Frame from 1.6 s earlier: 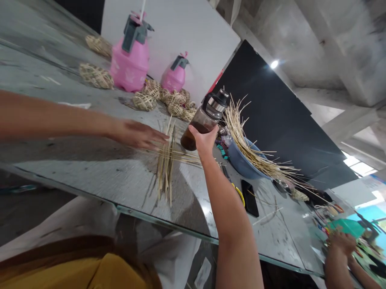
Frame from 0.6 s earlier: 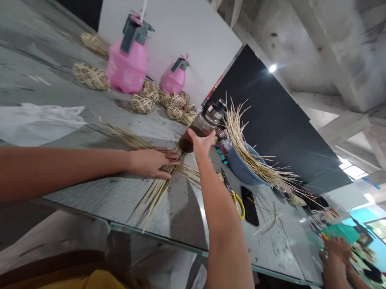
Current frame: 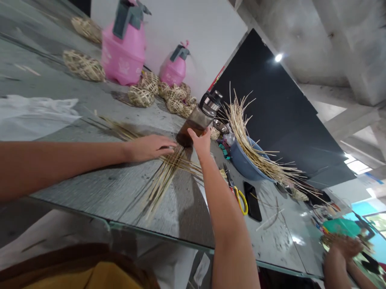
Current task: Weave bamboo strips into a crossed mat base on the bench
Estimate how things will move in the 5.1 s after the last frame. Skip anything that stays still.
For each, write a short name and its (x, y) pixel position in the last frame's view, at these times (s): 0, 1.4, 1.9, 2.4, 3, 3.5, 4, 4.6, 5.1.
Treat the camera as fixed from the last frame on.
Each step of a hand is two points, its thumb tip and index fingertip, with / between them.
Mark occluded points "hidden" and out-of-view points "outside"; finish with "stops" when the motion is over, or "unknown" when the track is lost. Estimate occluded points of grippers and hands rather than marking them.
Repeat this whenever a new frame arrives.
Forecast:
clear tea bottle with steel lid: (198, 120) (198, 120) hidden hidden (216, 132) stops
left hand: (173, 152)/(177, 150) (179, 163)/(183, 154) (178, 168)/(178, 161) (179, 163)/(181, 156) (173, 165)/(178, 161) (173, 166)/(178, 162) (173, 166)/(177, 162) (173, 161)/(178, 154) (170, 162)/(176, 159)

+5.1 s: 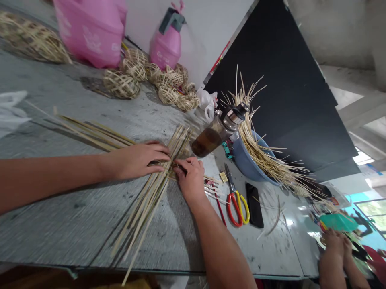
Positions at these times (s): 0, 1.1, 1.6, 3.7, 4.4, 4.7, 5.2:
clear tea bottle with steel lid: (218, 132) (218, 132) (218, 132) (212, 119) (194, 117) stops
left hand: (164, 168)/(171, 163) (165, 168)/(172, 160) (164, 168)/(172, 163) (168, 179)/(180, 168) (169, 160)/(176, 160) (162, 153)/(163, 156) (161, 154)/(161, 157)
right hand: (176, 169)/(174, 163) (176, 169)/(179, 162) (176, 168)/(174, 164) (201, 116)/(227, 112) (186, 130)/(204, 125) (182, 160)/(180, 161) (179, 162)/(176, 164)

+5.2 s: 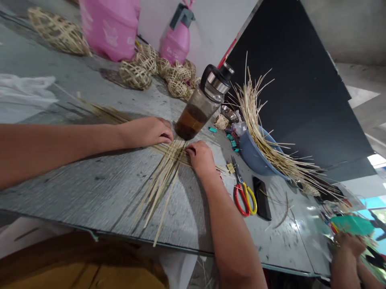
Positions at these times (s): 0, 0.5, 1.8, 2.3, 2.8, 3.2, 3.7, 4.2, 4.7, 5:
right hand: (188, 151)/(184, 152) (189, 150)/(186, 151) (191, 146)/(190, 146) (191, 146)/(190, 146) (191, 146)/(190, 146) (188, 153)/(184, 155) (189, 151)/(187, 153) (191, 152)/(185, 149) stops

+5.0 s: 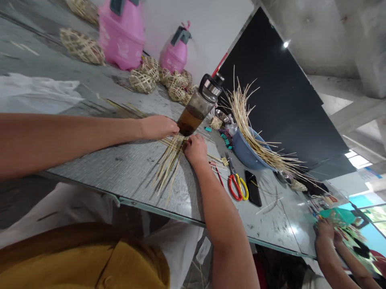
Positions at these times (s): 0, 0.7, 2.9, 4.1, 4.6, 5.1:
left hand: (173, 136)/(171, 139) (171, 137)/(170, 139) (172, 138)/(174, 139) (170, 138)/(170, 139) (170, 137)/(170, 138) (166, 141)/(167, 142)
right hand: (189, 144)/(184, 144) (187, 148)/(186, 149) (187, 145)/(185, 143) (187, 148)/(186, 149) (189, 147)/(186, 147) (185, 152)/(184, 153)

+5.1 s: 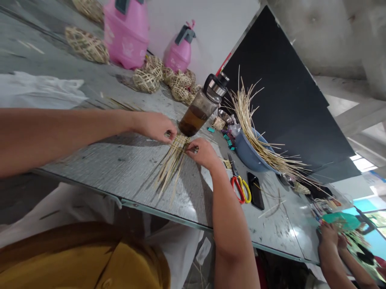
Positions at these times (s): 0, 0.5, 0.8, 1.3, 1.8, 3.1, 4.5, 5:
left hand: (169, 141)/(169, 142) (169, 141)/(169, 141) (171, 139)/(170, 139) (171, 141)/(173, 141) (168, 143)/(167, 144) (175, 142)/(179, 137) unknown

